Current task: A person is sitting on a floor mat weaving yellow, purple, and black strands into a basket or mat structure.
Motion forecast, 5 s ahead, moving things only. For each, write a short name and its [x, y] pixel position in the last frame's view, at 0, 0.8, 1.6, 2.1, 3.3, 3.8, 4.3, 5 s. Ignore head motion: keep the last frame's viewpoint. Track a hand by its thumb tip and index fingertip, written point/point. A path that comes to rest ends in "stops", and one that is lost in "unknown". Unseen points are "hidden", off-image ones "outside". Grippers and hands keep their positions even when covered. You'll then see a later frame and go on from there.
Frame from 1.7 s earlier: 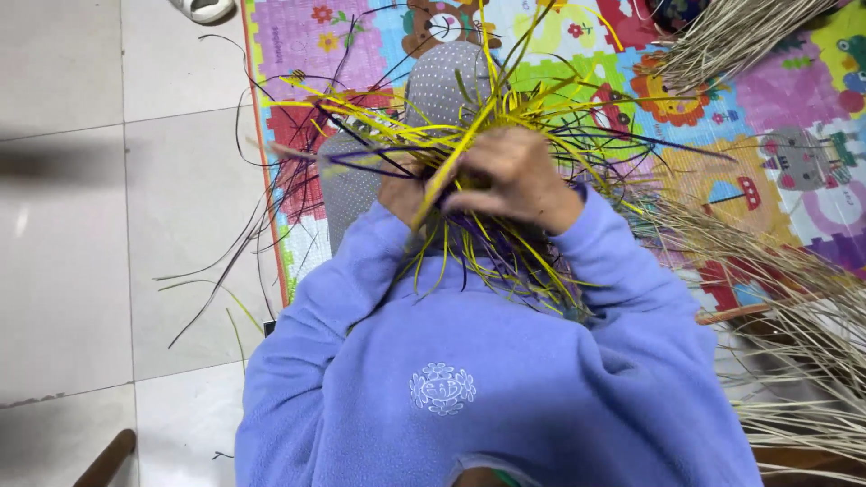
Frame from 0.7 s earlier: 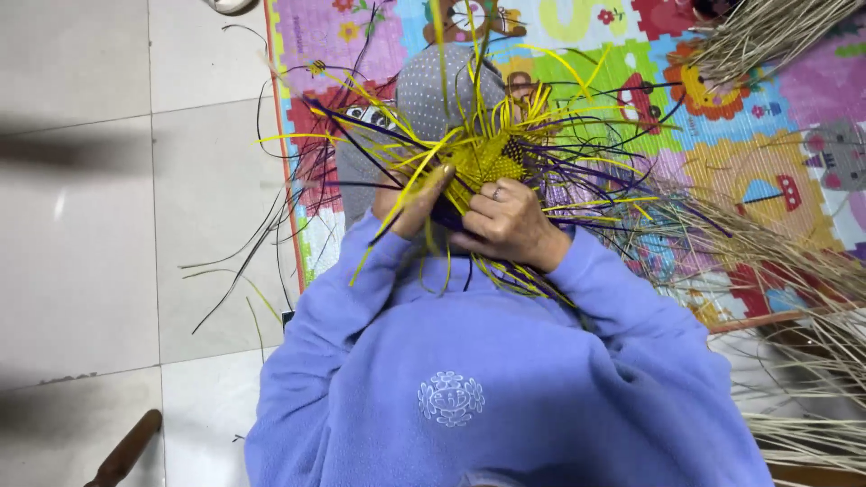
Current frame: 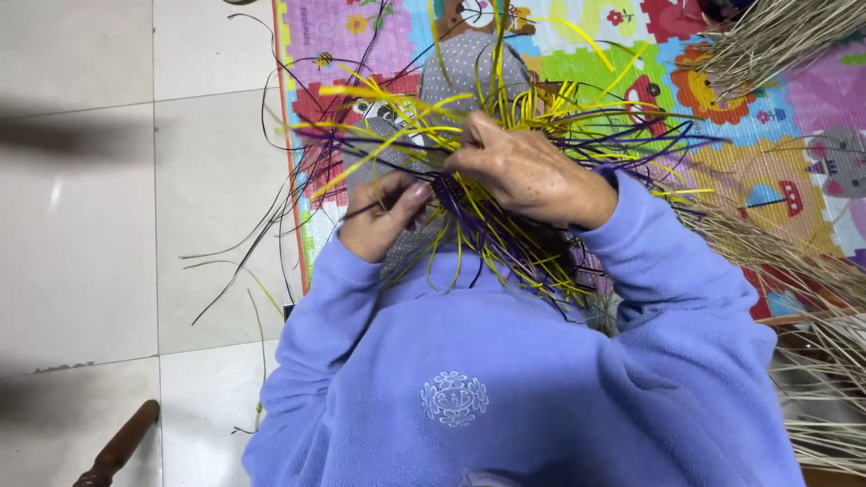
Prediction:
left hand: [424, 190]/[424, 203] [310, 227]/[299, 210] [374, 318]/[386, 313] [478, 245]/[497, 218] [363, 226]/[363, 222] [345, 238]/[343, 235] [442, 179]/[423, 165] [450, 158]/[444, 143]
right hand: [477, 162]/[460, 175] [479, 180]/[469, 175] [490, 165]/[466, 166] [476, 165]/[465, 165] [492, 146]/[488, 139] [487, 144]/[492, 136] [481, 147]/[485, 138] [478, 166]/[497, 163]

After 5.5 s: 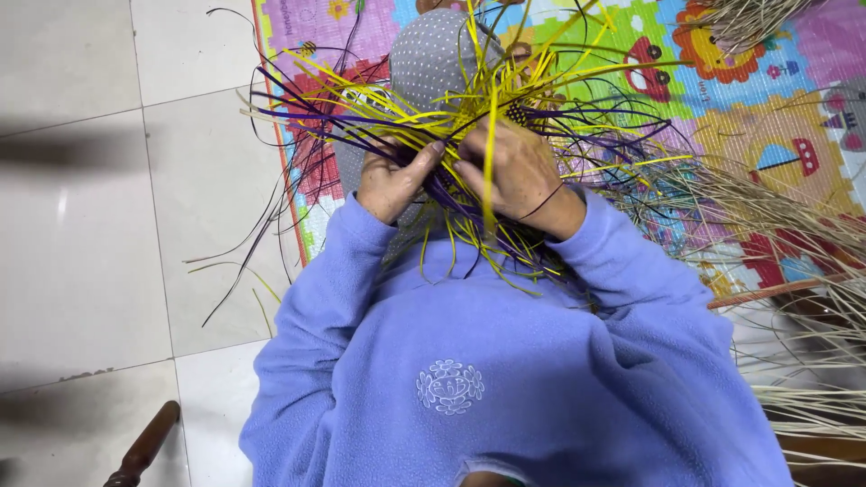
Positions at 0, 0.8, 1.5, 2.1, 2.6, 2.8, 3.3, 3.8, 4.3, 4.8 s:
left hand: [445, 141]/[439, 146] [438, 151]/[432, 146] [430, 139]/[427, 136] [430, 141]/[423, 136] [434, 149]/[428, 149] [429, 147]/[422, 146] [434, 150]/[427, 146] [437, 150]/[430, 157] [436, 145]/[440, 159] [451, 155]/[446, 162]
right hand: [461, 164]/[469, 160] [472, 131]/[455, 132] [505, 189]/[509, 189] unknown

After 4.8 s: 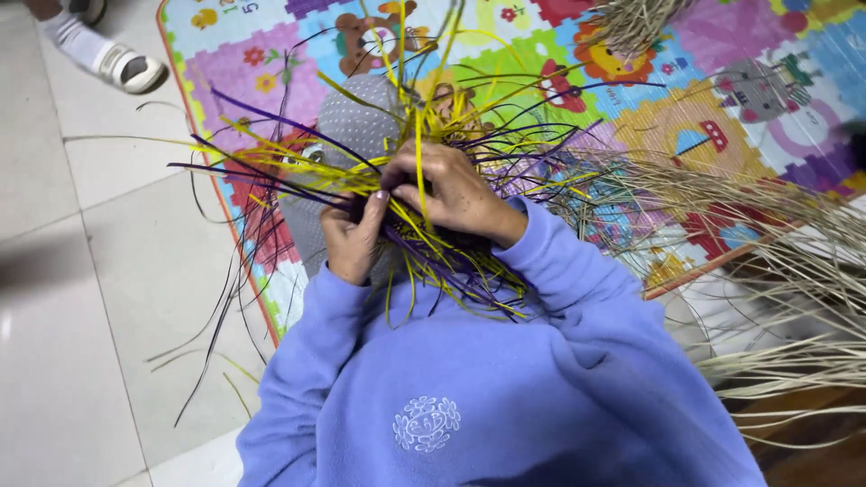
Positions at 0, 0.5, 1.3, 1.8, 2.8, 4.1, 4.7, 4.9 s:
yellow and purple woven basket piece: [425, 179] [420, 189] [422, 182] [418, 183] [416, 180] [416, 190] [423, 196] [423, 197]
left hand: [385, 194]/[382, 201] [363, 186]/[375, 191] [375, 192]/[374, 187] [376, 196]/[373, 197] [374, 198]/[368, 192] [383, 200]/[376, 194] stops
right hand: [397, 194]/[388, 183] [399, 197]/[389, 183] [396, 207]/[395, 200] [397, 212]/[405, 199] [398, 222]/[403, 218] [377, 188]/[353, 177] [393, 204]/[393, 209] [400, 202]/[393, 211]

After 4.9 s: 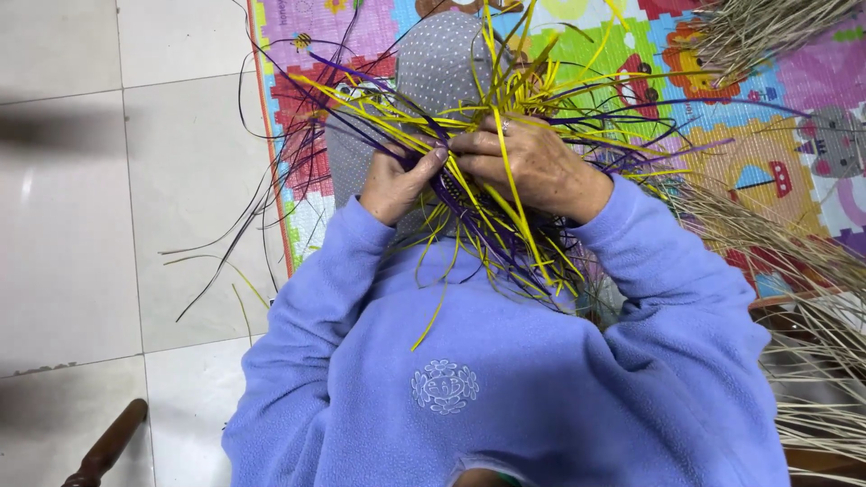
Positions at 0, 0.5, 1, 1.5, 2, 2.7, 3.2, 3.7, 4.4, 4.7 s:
yellow and purple woven basket piece: [492, 160] [494, 155] [489, 154] [488, 148] [488, 154] [489, 154] [484, 143] [489, 150] [486, 148] [480, 139]
left hand: [444, 155]/[442, 147] [444, 162]/[440, 158] [442, 164]/[439, 161] [440, 161]/[442, 161] [443, 163]/[437, 159] [449, 163]/[444, 158] [420, 122]/[427, 148] [433, 185]/[425, 175] [427, 173]/[431, 178] [422, 173]/[423, 165]
right hand: [472, 159]/[462, 166] [463, 160]/[459, 157] [448, 142]/[441, 144] [447, 166]/[444, 165] [437, 142]/[437, 142] [438, 145]/[437, 146] [452, 177]/[469, 172] [456, 169]/[472, 159] [448, 163]/[441, 158] [435, 154]/[429, 145]

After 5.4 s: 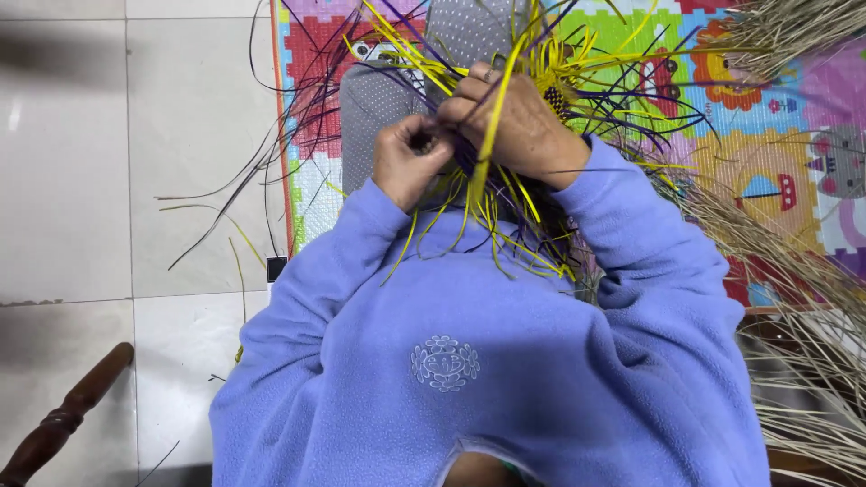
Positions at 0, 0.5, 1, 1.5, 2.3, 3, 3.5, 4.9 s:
yellow and purple woven basket piece: [506, 119] [506, 118] [506, 117] [506, 117] [510, 122] [482, 128] [472, 131] [481, 121]
left hand: [449, 139]/[444, 137] [444, 132]/[445, 137] [447, 137]/[448, 128] [456, 137]/[452, 136] [467, 126]/[461, 123] [424, 116]/[423, 142] [284, 72]/[286, 73] [282, 187]/[274, 168]
right hand: [460, 115]/[449, 114] [470, 131]/[457, 129] [457, 119]/[455, 108] [453, 116]/[452, 114] [470, 191]/[481, 155] [482, 237]/[498, 223] [492, 235]/[502, 218] [545, 275]/[524, 242]

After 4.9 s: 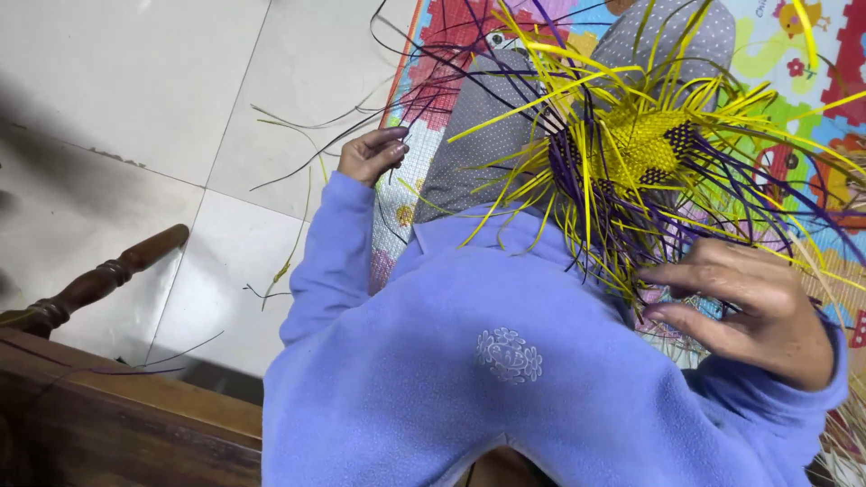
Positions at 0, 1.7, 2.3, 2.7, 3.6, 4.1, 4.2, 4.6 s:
yellow and purple woven basket piece: [628, 154] [628, 154] [639, 166] stops
left hand: [402, 152]/[401, 132] [491, 153]/[494, 155] [548, 166]/[545, 162] [546, 159]/[539, 150] [475, 182]/[473, 184] [494, 158]/[500, 143] [529, 145]/[534, 138] [580, 161]/[583, 149]
right hand: [659, 318]/[651, 279] [852, 303]/outside [635, 163]/[641, 159] [661, 160]/[668, 154] [650, 133]/[657, 128] [647, 134]/[654, 133] stops

